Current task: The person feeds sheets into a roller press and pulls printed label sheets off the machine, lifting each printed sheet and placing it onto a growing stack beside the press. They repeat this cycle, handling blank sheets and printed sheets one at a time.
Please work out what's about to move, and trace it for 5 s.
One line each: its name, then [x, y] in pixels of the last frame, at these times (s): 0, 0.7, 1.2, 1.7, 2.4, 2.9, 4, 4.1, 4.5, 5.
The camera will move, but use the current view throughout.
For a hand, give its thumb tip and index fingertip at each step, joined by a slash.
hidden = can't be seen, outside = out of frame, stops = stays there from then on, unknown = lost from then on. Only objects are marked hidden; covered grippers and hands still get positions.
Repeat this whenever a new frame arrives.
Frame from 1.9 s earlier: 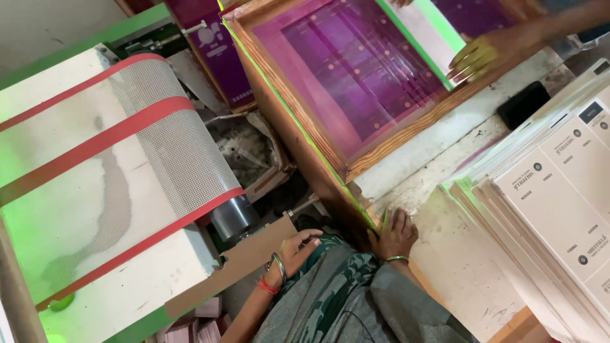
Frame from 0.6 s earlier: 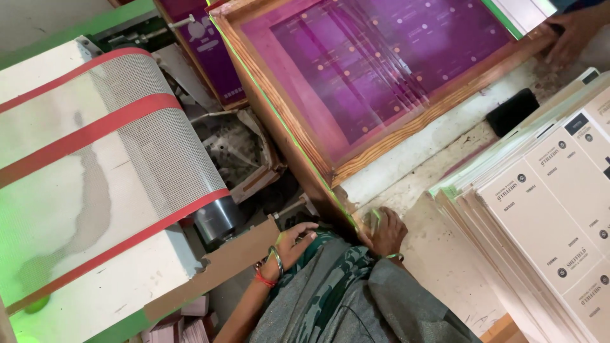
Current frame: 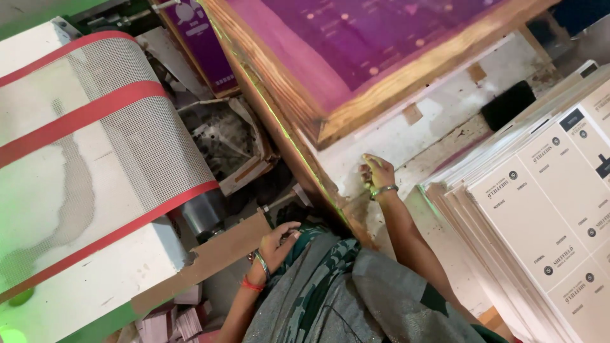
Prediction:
printed beige label sheet: hidden [360, 52] [268, 136] [126, 247] outside outside hidden hidden hidden hidden
left hand: [297, 236]/[298, 224] [292, 197]/[293, 187] [247, 226]/[246, 215] [193, 270]/[193, 256] [137, 294]/[138, 279] [231, 244]/[236, 230] [291, 232]/[297, 225] stops
right hand: [368, 157]/[364, 156] [325, 137]/[331, 145] [360, 158]/[355, 154] [335, 181]/[340, 156] [187, 191]/[190, 187] [313, 210]/[315, 200] [348, 229]/[362, 238] [348, 230]/[361, 238] [348, 228]/[361, 238] [349, 224]/[360, 232]

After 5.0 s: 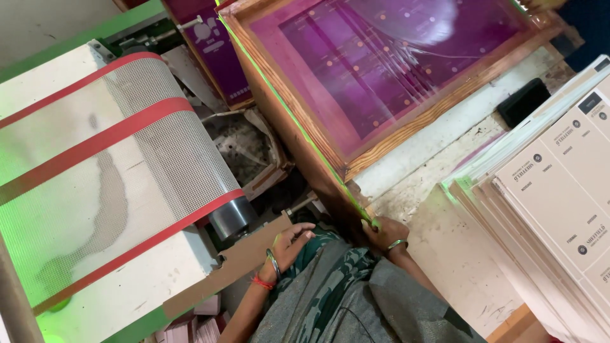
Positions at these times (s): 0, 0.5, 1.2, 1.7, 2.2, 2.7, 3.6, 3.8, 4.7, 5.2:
printed beige label sheet: [375, 46] [375, 46] [375, 46] [375, 46] [375, 46] [378, 43] [271, 147] [231, 162] outside outside
left hand: [309, 233]/[313, 227] [309, 235]/[313, 228] [306, 234]/[310, 226] [307, 234]/[310, 225] [302, 232]/[306, 223] [282, 242]/[283, 232] [207, 240]/[213, 236] [180, 249]/[186, 246] [172, 276]/[169, 265] [242, 244]/[249, 236]
right hand: [364, 222]/[375, 230] [365, 220]/[377, 229] [361, 223]/[374, 230] [360, 224]/[373, 231] [378, 149]/[376, 152] [362, 115]/[364, 118] [359, 178]/[360, 167] [330, 188]/[330, 174] [214, 229]/[212, 224] [342, 232]/[350, 225]

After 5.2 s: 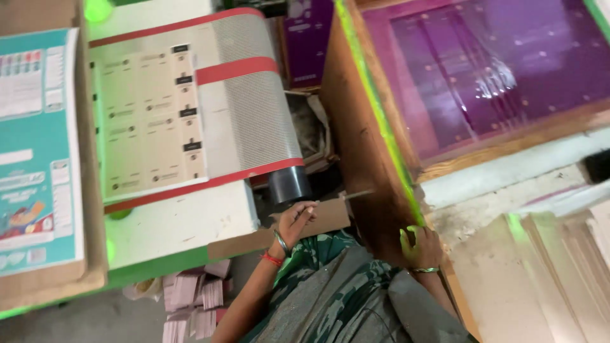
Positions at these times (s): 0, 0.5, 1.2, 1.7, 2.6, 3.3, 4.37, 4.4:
printed beige label sheet: hidden hidden hidden hidden [548, 58] [469, 84] [232, 111] [226, 109]
left hand: [310, 210]/[316, 206] [350, 214]/[356, 213] [367, 212]/[371, 210] [371, 212]/[375, 211] [361, 217]/[363, 212] [356, 172]/[360, 172] [157, 222]/[168, 208] [161, 225]/[172, 211]
right hand: [401, 231]/[411, 227] [411, 238]/[443, 222] [413, 240]/[442, 223] [412, 238]/[440, 221] [452, 147]/[447, 152] [378, 180]/[376, 185] [288, 153]/[298, 139] [279, 154]/[288, 142]

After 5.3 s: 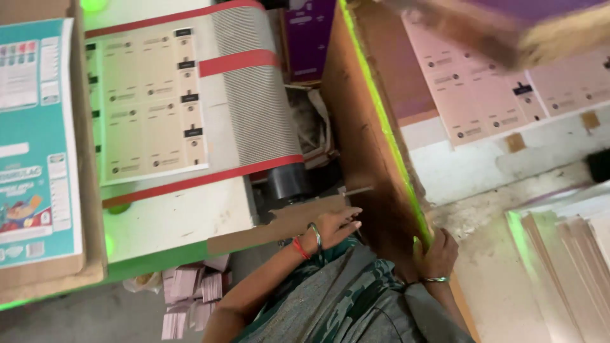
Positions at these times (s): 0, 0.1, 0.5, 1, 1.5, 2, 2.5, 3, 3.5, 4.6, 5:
printed beige label sheet: [510, 86] hidden hidden hidden hidden hidden hidden hidden hidden [581, 38] [451, 60]
left hand: [357, 225]/[359, 209] [378, 234]/[382, 217] [403, 242]/[411, 224] [407, 242]/[420, 225] [407, 243]/[413, 233] [407, 240]/[408, 232] [407, 240]/[406, 232] [406, 237]/[405, 233] [406, 234]/[401, 232] [402, 197]/[402, 184] [343, 164]/[347, 167]
right hand: [416, 238]/[433, 226] [421, 249]/[447, 238] [424, 255]/[449, 247] [418, 256]/[439, 245] [421, 255]/[442, 245] [422, 257]/[445, 247] [422, 255]/[443, 244] [420, 250]/[440, 236] [434, 236]/[443, 234] [450, 117]/[453, 128] [377, 165]/[375, 167]

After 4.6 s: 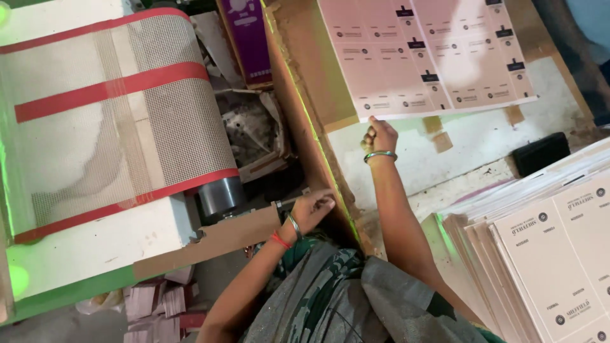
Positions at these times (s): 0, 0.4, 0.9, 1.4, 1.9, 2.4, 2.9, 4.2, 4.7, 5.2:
printed beige label sheet: [429, 48] [301, 83] [178, 163] [54, 140] [26, 159] [26, 159] [26, 159] hidden hidden hidden
left hand: [332, 205]/[332, 192] [268, 181]/[274, 182] [198, 219]/[205, 224] [73, 225]/[82, 215] [194, 229]/[198, 217] [331, 249]/[338, 234] [349, 255]/[364, 235] [342, 249]/[364, 233] [344, 246]/[366, 233] [347, 240]/[359, 237]
right hand: [371, 120]/[376, 130] [305, 176]/[303, 178] [359, 159]/[365, 143] [210, 153]/[220, 137] [275, 204]/[280, 192] [369, 260]/[395, 249] [365, 259]/[384, 248] [370, 260]/[385, 245] [373, 258]/[387, 246] [377, 248]/[387, 245]

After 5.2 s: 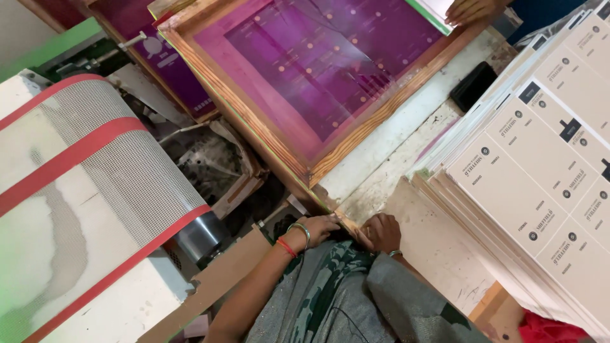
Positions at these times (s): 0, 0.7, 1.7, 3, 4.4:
printed beige label sheet: hidden hidden [311, 70] [76, 195] outside
left hand: [328, 236]/[338, 228] [330, 234]/[338, 228] [301, 186]/[298, 176] [106, 329]/[105, 309] [337, 262]/[340, 245]
right hand: [358, 232]/[366, 226] [370, 181]/[369, 186] [306, 149]/[314, 155] [196, 190]/[207, 162] [361, 250]/[378, 250]

